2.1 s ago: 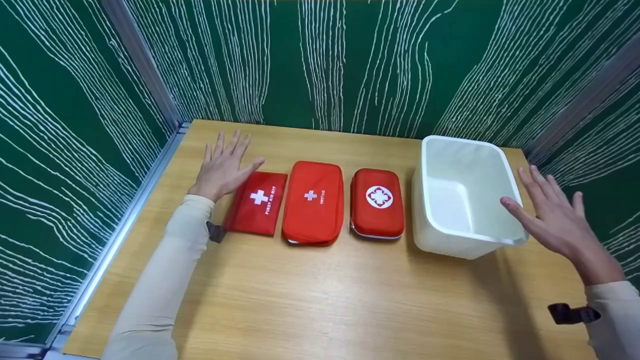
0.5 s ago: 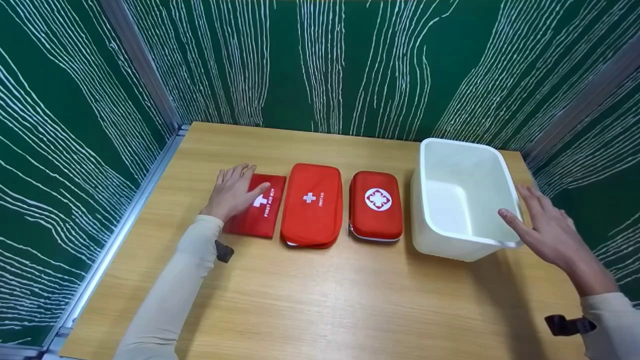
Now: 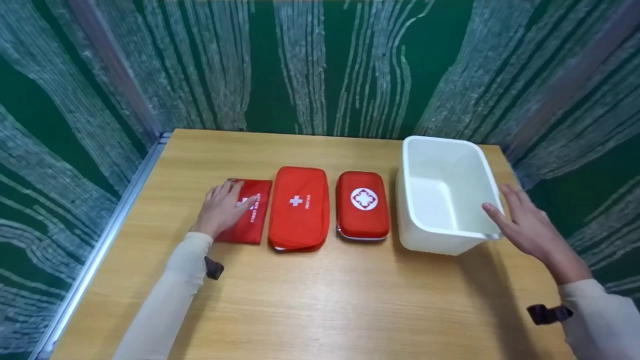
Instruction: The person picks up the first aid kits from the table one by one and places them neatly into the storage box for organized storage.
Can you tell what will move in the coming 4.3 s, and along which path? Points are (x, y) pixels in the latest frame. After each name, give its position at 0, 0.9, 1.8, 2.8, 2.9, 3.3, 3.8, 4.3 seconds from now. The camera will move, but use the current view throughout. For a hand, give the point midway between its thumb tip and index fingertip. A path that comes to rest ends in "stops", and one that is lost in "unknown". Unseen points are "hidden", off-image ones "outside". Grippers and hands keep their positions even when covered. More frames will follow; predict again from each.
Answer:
left hand: (263, 191) (267, 193) (272, 200) (279, 207) (280, 209) (285, 215) (290, 221) (288, 222)
right hand: (507, 193) (511, 196) (507, 201) (506, 207) stops

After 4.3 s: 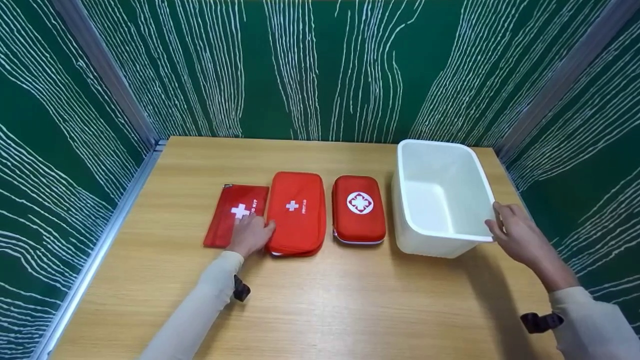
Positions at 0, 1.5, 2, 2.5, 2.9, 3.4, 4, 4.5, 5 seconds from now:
large soft red first aid bag with small white cross: (296, 212) (300, 211) (302, 211) (301, 206) (301, 202) (302, 188) (318, 180) (333, 173) (350, 168)
left hand: (284, 228) (287, 221) (290, 222) (290, 215) (290, 209) (290, 197) (305, 186) (318, 180) (332, 175)

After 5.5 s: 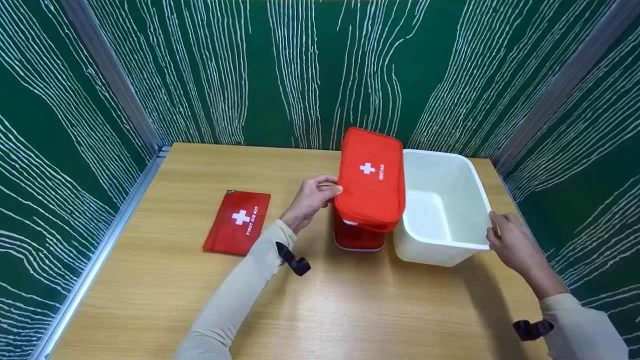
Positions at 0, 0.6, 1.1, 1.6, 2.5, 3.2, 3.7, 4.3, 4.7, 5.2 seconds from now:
large soft red first aid bag with small white cross: (371, 178) (395, 182) (411, 184) (422, 186) (436, 189) (447, 195) (442, 197) (440, 203) (429, 212) (428, 208)
left hand: (354, 183) (377, 183) (394, 183) (406, 185) (425, 180) (439, 182) (441, 184) (444, 190) (444, 195) (433, 191)

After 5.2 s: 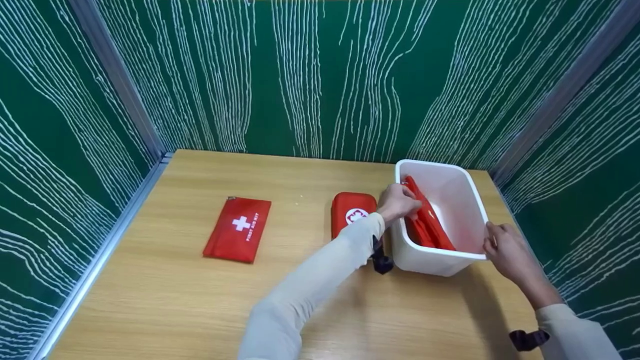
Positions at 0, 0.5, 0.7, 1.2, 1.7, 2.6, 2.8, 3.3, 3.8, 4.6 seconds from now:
left hand: (431, 200) (403, 196) (393, 199) (365, 207) (351, 218) (355, 230) (355, 230) (353, 230) (345, 229) (344, 229)
right hand: (494, 231) (495, 230) (495, 230) (495, 230) (495, 229) (496, 229) (494, 229) (483, 222) (450, 225) (432, 225)

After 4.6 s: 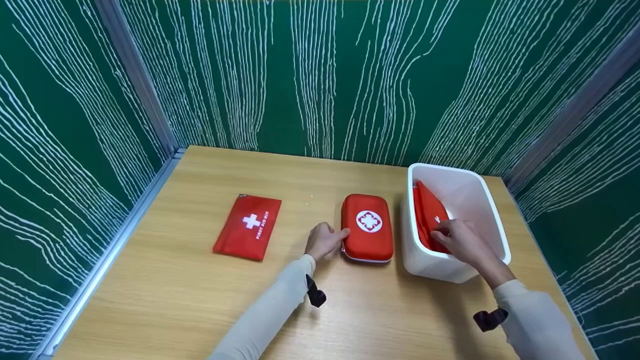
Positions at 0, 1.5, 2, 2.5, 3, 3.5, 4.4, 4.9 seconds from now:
large soft red first aid bag with small white cross: (430, 216) (445, 227) stops
red hard-shell first aid case with round white emblem: (367, 228) (367, 228) (368, 228) (368, 228) (370, 227) (366, 221) (368, 201) (372, 191)
left hand: (354, 231) (370, 238) (372, 237) (371, 236) (368, 240) (365, 234) (364, 213) (368, 203)
right hand: (444, 231) (514, 238) stops

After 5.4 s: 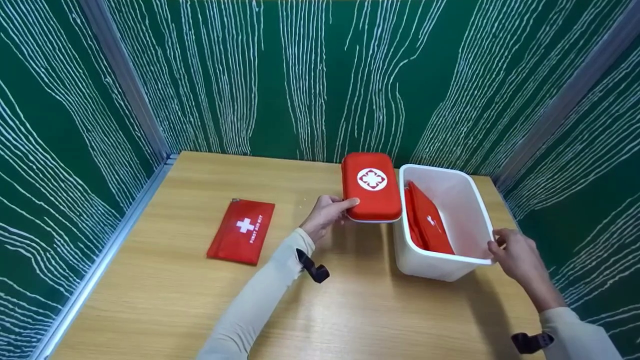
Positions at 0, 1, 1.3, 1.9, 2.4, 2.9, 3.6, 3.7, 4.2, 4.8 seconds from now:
red hard-shell first aid case with round white emblem: (371, 187) (394, 186) (402, 189) (413, 195) (419, 205) (423, 211) (428, 218) stops
left hand: (366, 198) (388, 194) (393, 196) (407, 198) (414, 200) (420, 200) (431, 204) (430, 205) (413, 214) (366, 212)

